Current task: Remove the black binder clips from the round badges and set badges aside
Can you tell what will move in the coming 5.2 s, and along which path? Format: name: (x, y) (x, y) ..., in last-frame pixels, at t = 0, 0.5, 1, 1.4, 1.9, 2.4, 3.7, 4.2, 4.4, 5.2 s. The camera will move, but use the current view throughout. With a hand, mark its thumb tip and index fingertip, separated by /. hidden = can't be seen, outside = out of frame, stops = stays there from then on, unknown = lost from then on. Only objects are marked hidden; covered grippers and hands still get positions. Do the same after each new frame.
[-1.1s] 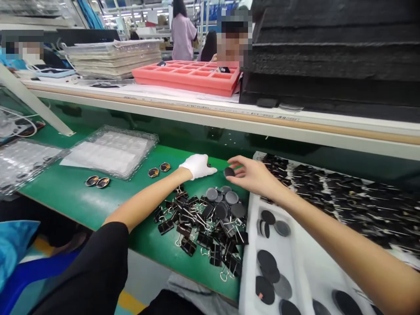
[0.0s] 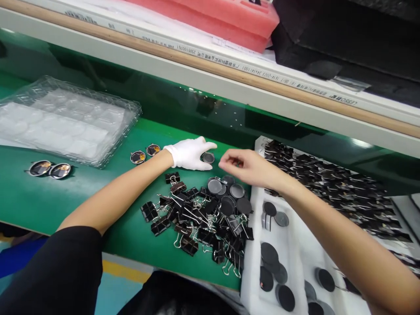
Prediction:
black binder clip: hidden (206, 199) (219, 159) (219, 162) (221, 163) (223, 161) (215, 152) (201, 155) (202, 156) (203, 151)
left hand: (229, 166)/(232, 148) (224, 168)/(224, 157) (223, 166)/(222, 156) (224, 166)/(222, 157) (225, 166)/(231, 147) (227, 167)/(227, 154) (228, 169)/(233, 158) (220, 162)/(223, 150) (223, 165)/(224, 149) (223, 161)/(226, 151)
right hand: (236, 165)/(238, 168) (224, 198)/(224, 205) (239, 155)/(245, 157) (247, 144)/(245, 143) (238, 134)/(237, 137) (242, 133)/(239, 135) (222, 195)/(233, 201) (252, 159)/(245, 161) (251, 161)/(243, 165) (241, 131)/(242, 132)

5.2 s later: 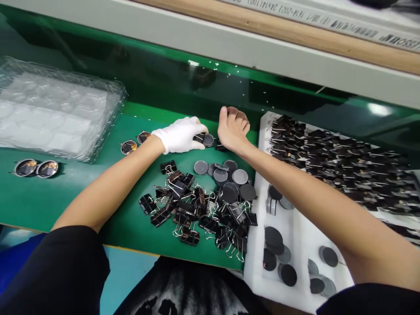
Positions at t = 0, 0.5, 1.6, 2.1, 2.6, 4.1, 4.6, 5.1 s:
round black and orange badge: (144, 137) (144, 137) (144, 137) (144, 137) (144, 137) (154, 140) (199, 144) (199, 144)
dark gray disc: (208, 140) (216, 143) (214, 141) (224, 139) (360, 172) hidden hidden hidden
dark gray disc: hidden hidden hidden hidden hidden (273, 194) (205, 143) (203, 145)
black binder clip: (199, 137) (206, 141) (205, 139) (213, 135) (338, 174) hidden hidden hidden
black binder clip: (220, 146) (224, 147) (222, 144) (236, 140) (393, 182) hidden hidden hidden
left hand: (222, 147)/(224, 136) (227, 149)/(229, 137) (227, 149)/(234, 132) (237, 125)/(236, 124) (245, 110)/(241, 118) (189, 145)/(179, 133) (222, 151)/(224, 127) (223, 151)/(226, 125)
right hand: (241, 111)/(242, 111) (249, 113)/(244, 115) (246, 108)/(242, 117) (250, 149)/(250, 146) (395, 203)/(382, 181) (296, 209)/(280, 187) (227, 146)/(224, 137) (226, 149)/(220, 138)

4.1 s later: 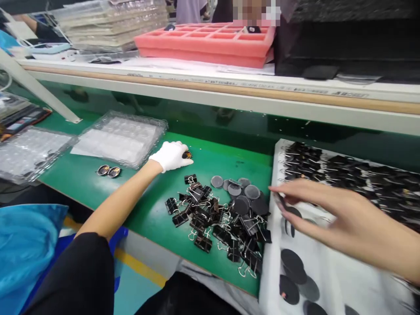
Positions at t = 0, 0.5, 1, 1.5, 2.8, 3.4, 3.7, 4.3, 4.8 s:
round black and orange badge: (187, 156) (220, 161) (219, 161) hidden hidden hidden hidden hidden hidden
dark gray disc: (279, 201) (224, 160) (223, 162) (217, 158) hidden (213, 155) (213, 155) (217, 161) (223, 162)
black binder clip: hidden hidden hidden hidden (213, 157) (197, 168) stops
black binder clip: hidden hidden hidden hidden (238, 161) (230, 161) (229, 161) (229, 161) (232, 163)
left hand: (212, 161)/(205, 152) (239, 167)/(241, 148) (240, 168)/(243, 147) (237, 160)/(236, 154) (239, 150)/(223, 159) (231, 162)/(234, 150) (233, 162)/(233, 152) (236, 167)/(233, 158) (239, 167)/(238, 159)
right hand: (300, 215)/(285, 195) (243, 163)/(241, 156) (242, 166)/(238, 157) (226, 163)/(236, 150) (248, 157)/(251, 156) (252, 156)/(259, 158) (243, 141)/(242, 141) (238, 131)/(241, 133) (248, 137)/(246, 139)

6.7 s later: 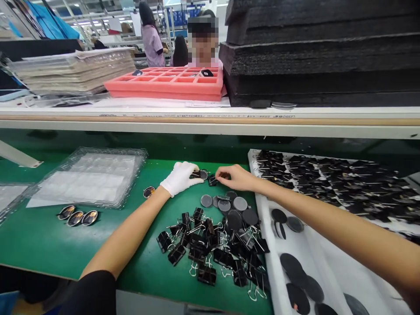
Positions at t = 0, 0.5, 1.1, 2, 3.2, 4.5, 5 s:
dark gray disc: (203, 174) (206, 176) (207, 177) (215, 178) (214, 177) (210, 173) (349, 216)
black binder clip: (213, 180) (221, 179) (218, 180) (222, 179) (220, 179) (219, 174) (395, 222)
black binder clip: (196, 174) (198, 175) (199, 177) (208, 178) (208, 175) (206, 174) (327, 217)
left hand: (221, 180)/(216, 172) (221, 181)/(219, 169) (221, 181)/(221, 171) (230, 184)/(228, 172) (227, 183)/(232, 168) (222, 171)/(221, 170) (225, 165)/(228, 172)
right hand: (235, 179)/(234, 180) (233, 177)/(234, 175) (228, 155)/(230, 157) (239, 158)/(239, 157) (238, 157)/(240, 158) (233, 178)/(230, 175) (398, 231)/(381, 223)

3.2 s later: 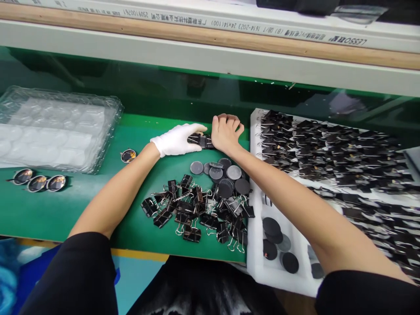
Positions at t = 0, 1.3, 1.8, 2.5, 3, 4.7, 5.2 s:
round black and orange badge: (128, 156) (128, 156) (128, 156) (128, 156) (128, 156) (155, 156) (185, 151)
dark gray disc: (203, 141) (198, 136) (346, 190) (314, 188) (312, 186) hidden hidden
dark gray disc: hidden hidden hidden hidden hidden (281, 199) (191, 151)
black binder clip: (210, 143) (207, 136) (376, 194) (332, 192) (330, 190) hidden hidden
black binder clip: (195, 138) (192, 137) (324, 190) (298, 188) (297, 186) hidden hidden
left hand: (218, 148)/(225, 130) (213, 133)/(211, 133) (217, 125)/(219, 135) (215, 128)/(216, 135) (214, 129)/(217, 134) (187, 158)/(182, 145) (211, 153)/(207, 141)
right hand: (234, 117)/(235, 118) (224, 143)/(222, 138) (399, 209)/(375, 196) (358, 208)/(352, 199) (354, 205)/(350, 198) (305, 197)/(295, 187) (217, 146)/(210, 151)

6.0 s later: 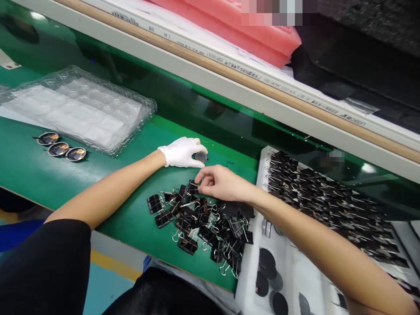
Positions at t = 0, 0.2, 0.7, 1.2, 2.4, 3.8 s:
dark gray disc: (200, 157) (199, 155) (202, 156) (208, 161) hidden (209, 155)
black binder clip: (194, 187) (213, 163) (218, 162) (219, 164) hidden (201, 151)
black binder clip: hidden hidden hidden hidden (185, 177) (216, 160)
left hand: (221, 163)/(222, 154) (222, 162)/(219, 153) (223, 163)/(219, 152) (227, 168)/(221, 157) (219, 153)/(223, 150) (222, 160)/(228, 152)
right hand: (219, 190)/(213, 185) (239, 163)/(235, 162) (238, 134)/(236, 138) (238, 137)/(235, 138) (206, 169)/(203, 175) (244, 137)/(239, 139)

